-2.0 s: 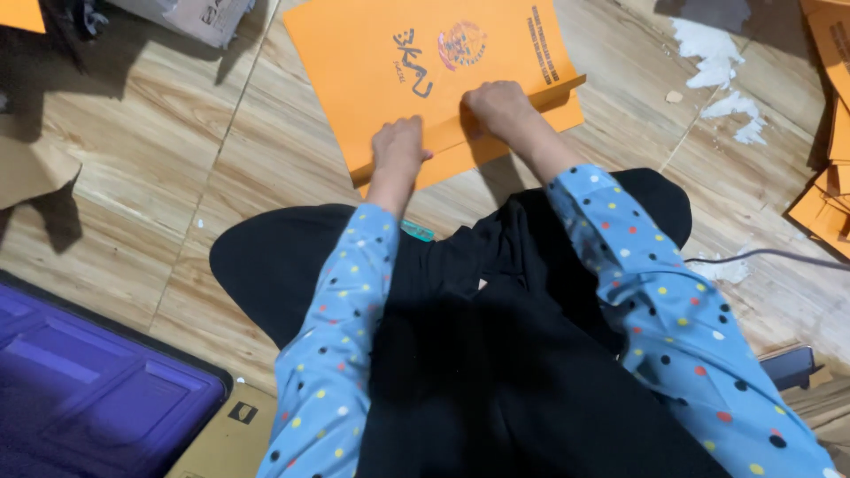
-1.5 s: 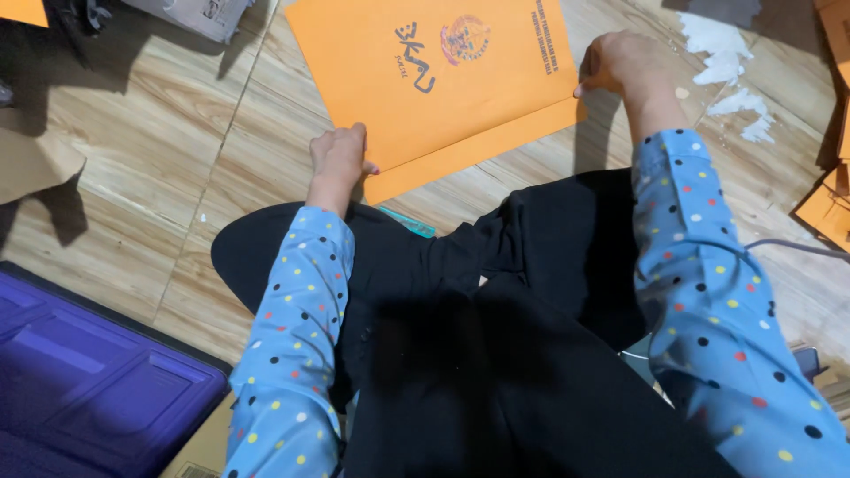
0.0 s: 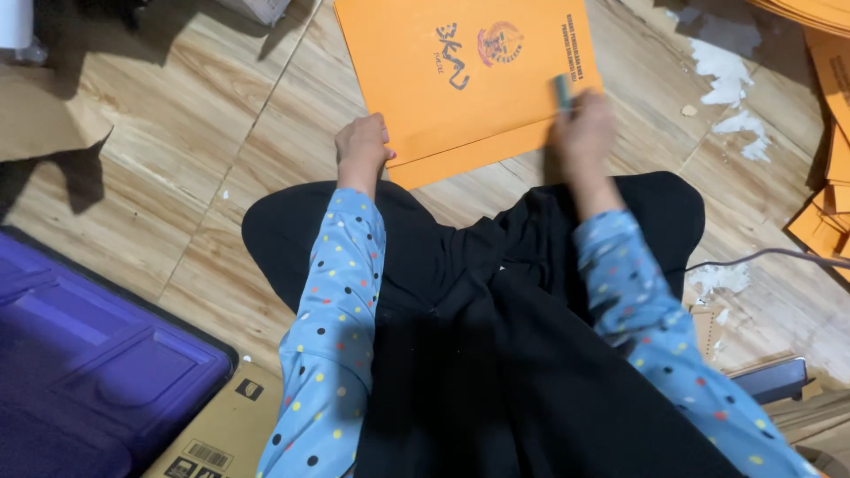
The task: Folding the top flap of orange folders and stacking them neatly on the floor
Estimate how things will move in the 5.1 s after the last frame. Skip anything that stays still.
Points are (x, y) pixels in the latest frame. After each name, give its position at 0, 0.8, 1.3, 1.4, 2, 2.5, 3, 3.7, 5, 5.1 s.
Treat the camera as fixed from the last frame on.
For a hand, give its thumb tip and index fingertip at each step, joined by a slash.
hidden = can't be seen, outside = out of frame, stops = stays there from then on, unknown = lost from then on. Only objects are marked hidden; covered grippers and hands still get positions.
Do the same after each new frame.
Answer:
orange printed folder: (467, 56) (474, 63) (465, 45) (450, 68) outside hidden hidden hidden hidden hidden
orange printed folder: (478, 154) (478, 154) (478, 154) (478, 154) (478, 154) (478, 154) (471, 73) (482, 82) (473, 75) (474, 75)
small teal creasing tool: (563, 96) (505, 168) (471, 210) (465, 218) stops
left hand: (392, 156)/(384, 139) (396, 150)/(391, 142) (492, 149)/(481, 146) (509, 148)/(499, 149) (492, 151)/(474, 104) (487, 178)/(477, 132) (475, 181)/(459, 140) (459, 155)/(461, 164) (393, 177)/(372, 154) (394, 176)/(371, 152)
right hand: (562, 115)/(570, 110) (403, 206)/(397, 198) (473, 203)/(498, 169) (490, 192)/(502, 166) (589, 15)/outside outside (586, 111)/(597, 119) (501, 171)/(504, 151) (586, 135)/(602, 119) (586, 134)/(602, 117)

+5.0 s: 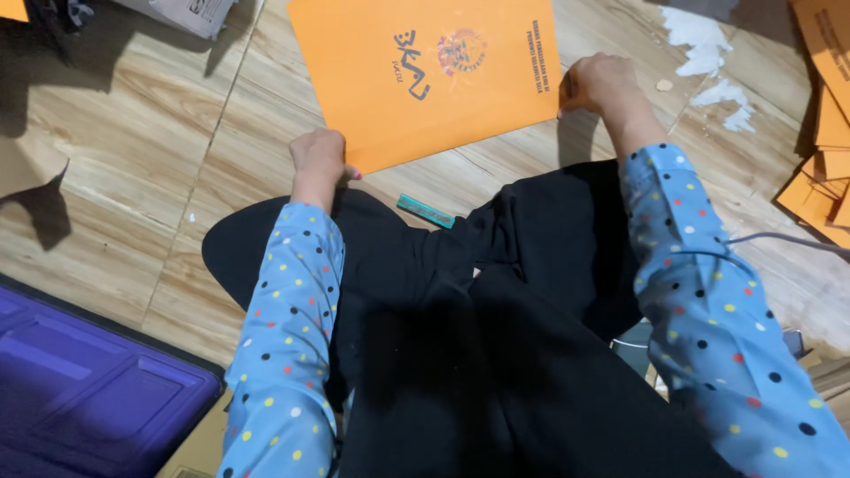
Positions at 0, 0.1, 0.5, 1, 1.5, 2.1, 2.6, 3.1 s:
orange printed folder: (428, 66) (429, 66) (430, 52) (418, 61) (418, 51) (427, 55) (459, 80) (466, 52)
small teal creasing tool: (426, 211) (426, 211) (426, 211) (411, 174) (499, 67) (405, 145) (417, 217) (417, 217)
left hand: (361, 179)/(338, 156) (362, 177)/(337, 154) (389, 163)/(370, 149) (380, 174)/(347, 155) (379, 169)/(351, 139) (366, 160)/(358, 148) (427, 175)/(417, 163) (488, 155)/(480, 122)
right hand: (558, 116)/(574, 97) (558, 115)/(573, 95) (461, 173)/(467, 155) (423, 193)/(428, 178) (508, 89)/(512, 85) (433, 170)/(433, 159) (422, 221)/(435, 208) (499, 162)/(509, 142)

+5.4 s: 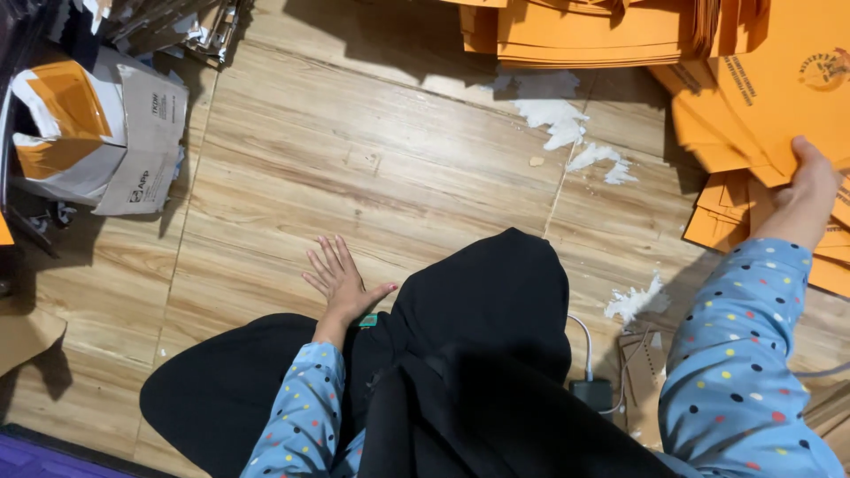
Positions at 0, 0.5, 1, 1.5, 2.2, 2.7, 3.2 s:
bunch of orange folders: (777, 82) (659, 118) (499, 166) (273, 234) (306, 243) (335, 209) (311, 190)
left hand: (398, 286)/(335, 237) (399, 289)/(341, 238) (322, 211)/(306, 186) (149, 257)/(98, 221) (204, 281)/(172, 257) (275, 280)/(229, 260) (237, 244)/(159, 229)

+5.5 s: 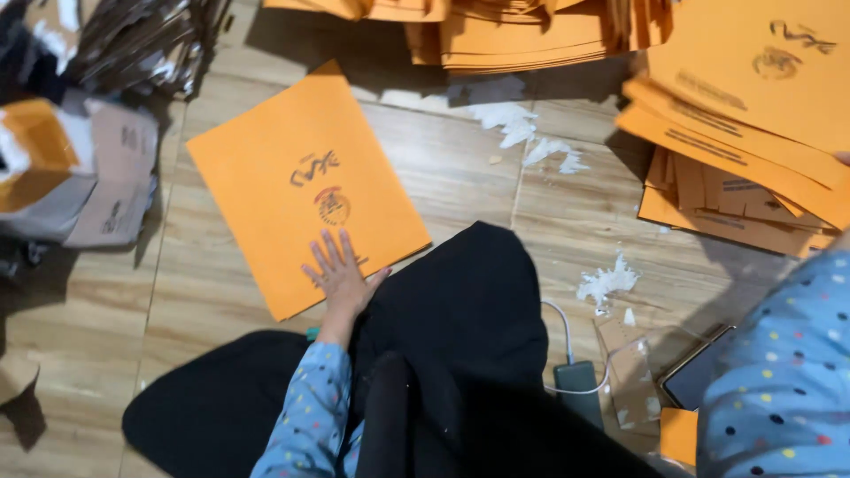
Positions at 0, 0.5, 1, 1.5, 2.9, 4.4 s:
bunch of orange folders: (309, 190) (309, 190) (309, 190) (309, 190) (344, 122) (279, 191)
bunch of orange folders: hidden hidden (270, 236) (259, 260) (317, 212) (302, 213)
left hand: (387, 271)/(341, 231) (332, 226)/(324, 193) (97, 253)/(176, 200) (73, 280)/(143, 233) (268, 249)/(249, 253) (222, 272)/(182, 258)

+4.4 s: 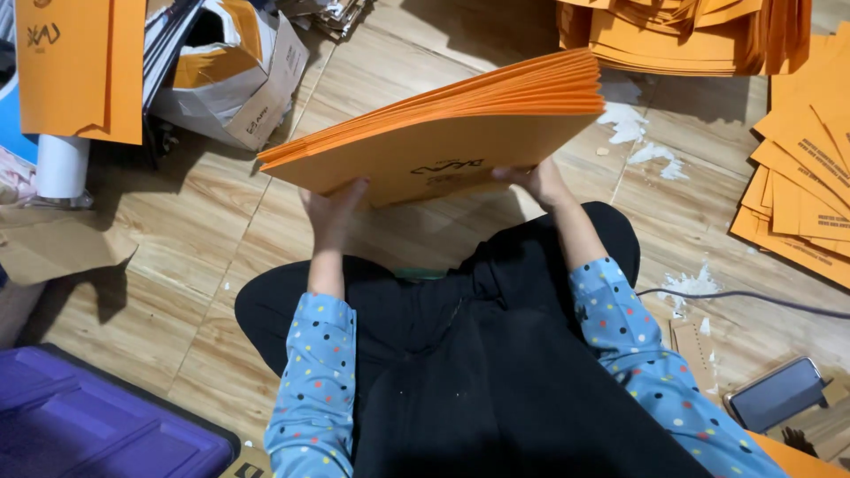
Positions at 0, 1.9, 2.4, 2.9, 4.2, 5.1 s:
bunch of orange folders: (436, 149) (417, 123) stops
bunch of orange folders: hidden (837, 176) hidden hidden hidden (416, 154)
left hand: (369, 175)/(331, 158) (372, 207)/(352, 192) (365, 213)/(343, 193) (370, 211)/(347, 190) (327, 164)/(398, 144) (362, 196)/(339, 194)
right hand: (491, 173)/(506, 144) outside unknown

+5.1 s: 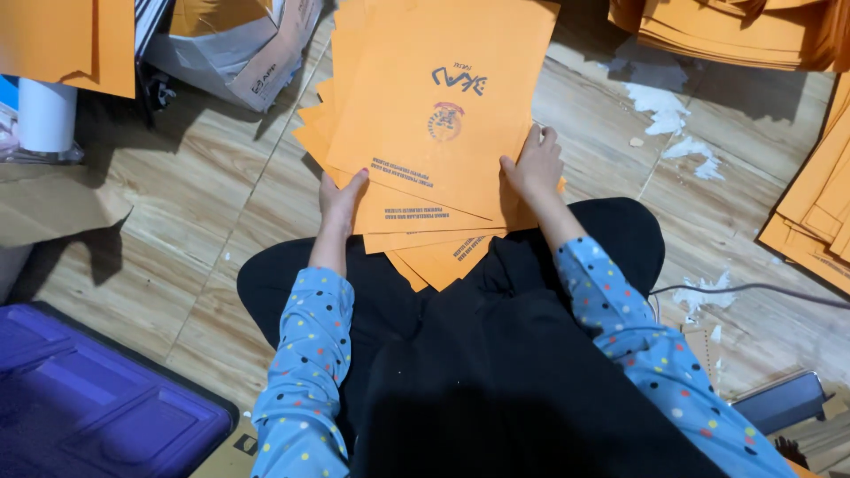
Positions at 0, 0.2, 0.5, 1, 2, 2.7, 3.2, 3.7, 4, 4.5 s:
bunch of orange folders: (432, 126) (430, 127) (432, 116) (469, 60) (452, 90) (448, 122) (435, 85) (436, 98) stops
left hand: (370, 168)/(344, 163) (364, 160)/(358, 163) (365, 163)/(352, 161) (310, 120)/(253, 59) (341, 120)/(304, 96) (387, 167)/(355, 157) (356, 127)/(314, 107) (400, 191)/(364, 172) (400, 192)/(365, 173) (395, 186)/(361, 172)
right hand: (502, 160)/(536, 129) (501, 162)/(532, 136) (502, 151)/(514, 141) (609, 82)/(633, 51) (571, 100)/(606, 46) (527, 150)/(533, 109) (542, 91)/(560, 74) (509, 159)/(539, 130) (505, 164)/(536, 134) (512, 151)/(521, 130)

